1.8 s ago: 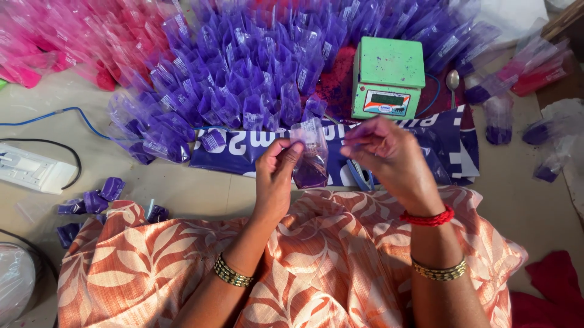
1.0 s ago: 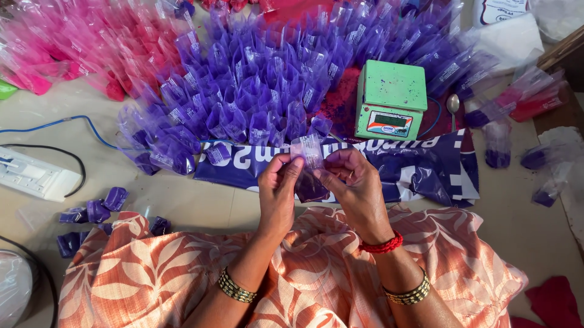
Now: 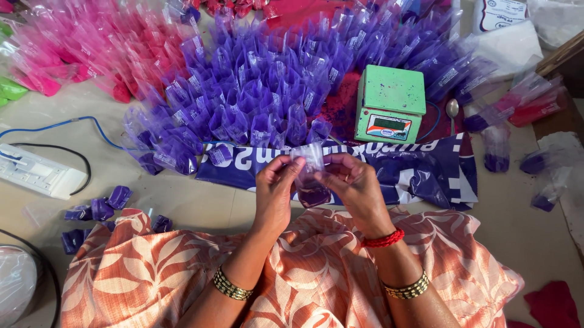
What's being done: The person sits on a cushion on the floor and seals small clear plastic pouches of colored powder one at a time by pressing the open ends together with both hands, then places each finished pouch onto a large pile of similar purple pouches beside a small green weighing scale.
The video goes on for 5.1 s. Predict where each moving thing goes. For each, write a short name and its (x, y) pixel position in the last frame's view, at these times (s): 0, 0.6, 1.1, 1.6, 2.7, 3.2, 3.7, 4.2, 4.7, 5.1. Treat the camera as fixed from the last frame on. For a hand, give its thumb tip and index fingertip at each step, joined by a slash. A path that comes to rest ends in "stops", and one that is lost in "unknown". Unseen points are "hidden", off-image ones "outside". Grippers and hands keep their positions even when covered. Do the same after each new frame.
small clear pouch of purple powder: (311, 177) (315, 179) (328, 193) (339, 210) (343, 224) (328, 218) (324, 213) (312, 198) (304, 178) (293, 161)
left hand: (299, 163)/(301, 163) (302, 159)/(300, 162) (316, 176)/(312, 174) (328, 197)/(328, 188) (328, 217)/(332, 206) (321, 205)/(320, 199) (316, 200)/(311, 187) (310, 186)/(313, 186) (299, 165)/(301, 163) (281, 154)/(285, 151)
right hand: (319, 175)/(319, 162) (320, 185)/(317, 176) (340, 186)/(333, 184) (348, 200)/(344, 192) (353, 215)/(344, 206) (338, 210)/(333, 202) (332, 207)/(327, 200) (334, 204)/(344, 177) (314, 175)/(313, 152) (302, 175)/(308, 163)

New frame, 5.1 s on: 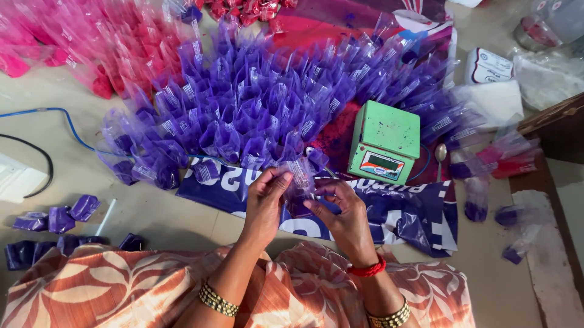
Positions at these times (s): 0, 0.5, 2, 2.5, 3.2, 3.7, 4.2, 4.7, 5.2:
small clear pouch of purple powder: (299, 187) (306, 189) (309, 193) (309, 194) (307, 190) (306, 189) (310, 193) (309, 199) (312, 200)
left hand: (287, 177)/(291, 175) (297, 180)/(300, 177) (301, 182)/(303, 183) (304, 184)/(306, 187) (296, 180)/(297, 179) (295, 177)/(294, 179) (305, 181)/(299, 170) (313, 182)/(310, 167) (313, 182)/(311, 176)
right hand: (308, 203)/(315, 191) (314, 197)/(319, 189) (313, 197)/(316, 189) (317, 193)/(319, 184) (312, 198)/(321, 192) (317, 195)/(315, 192) (321, 191)/(316, 191) (315, 194)/(315, 194) (316, 194)/(317, 195)

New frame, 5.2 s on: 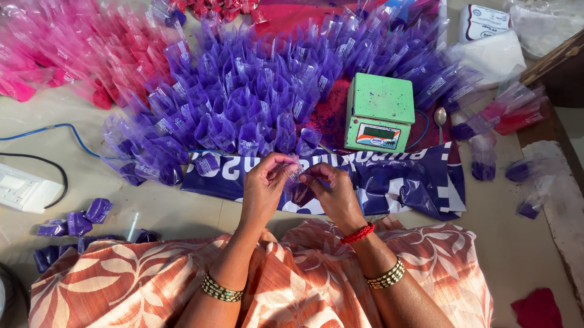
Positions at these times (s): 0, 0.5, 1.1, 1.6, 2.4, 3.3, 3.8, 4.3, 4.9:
small clear pouch of purple powder: (298, 184) (291, 183) (286, 181) (287, 179) (288, 180) (285, 181) (288, 183) (283, 185) (293, 170)
left hand: (296, 166)/(294, 160) (289, 160)/(292, 159) (280, 155)/(282, 154) (281, 155)/(283, 154) (284, 155)/(284, 156) (283, 154)/(284, 155) (288, 160)/(285, 158) (286, 164)/(285, 162) (291, 175)/(289, 164)
right hand: (302, 178)/(304, 179) (298, 185)/(301, 179) (297, 187)/(299, 188) (299, 184)/(296, 176) (295, 178)/(295, 176) (292, 179)/(291, 176) (294, 178)/(290, 178) (288, 184)/(285, 180) (306, 170)/(304, 164)

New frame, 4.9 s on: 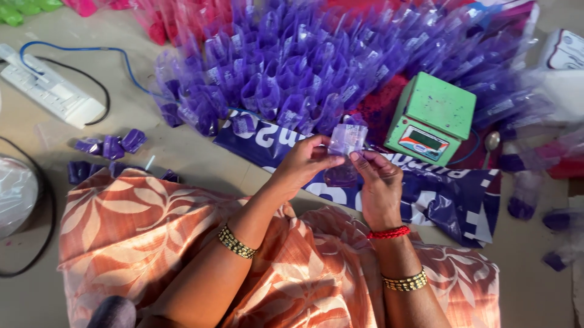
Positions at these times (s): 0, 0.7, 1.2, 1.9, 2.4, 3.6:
small clear pouch of purple powder: (344, 155) (349, 157) (348, 157) (349, 174) (353, 174) (341, 190)
left hand: (341, 160)/(340, 148) (344, 159)/(340, 156) (344, 155)/(343, 154) (351, 170)/(352, 167) (353, 171)/(347, 163) (325, 200)/(321, 198)
right hand: (358, 158)/(356, 153) (358, 159)/(356, 157) (356, 164)/(354, 159) (364, 165)/(365, 159) (363, 164)/(365, 158) (357, 190)/(362, 180)

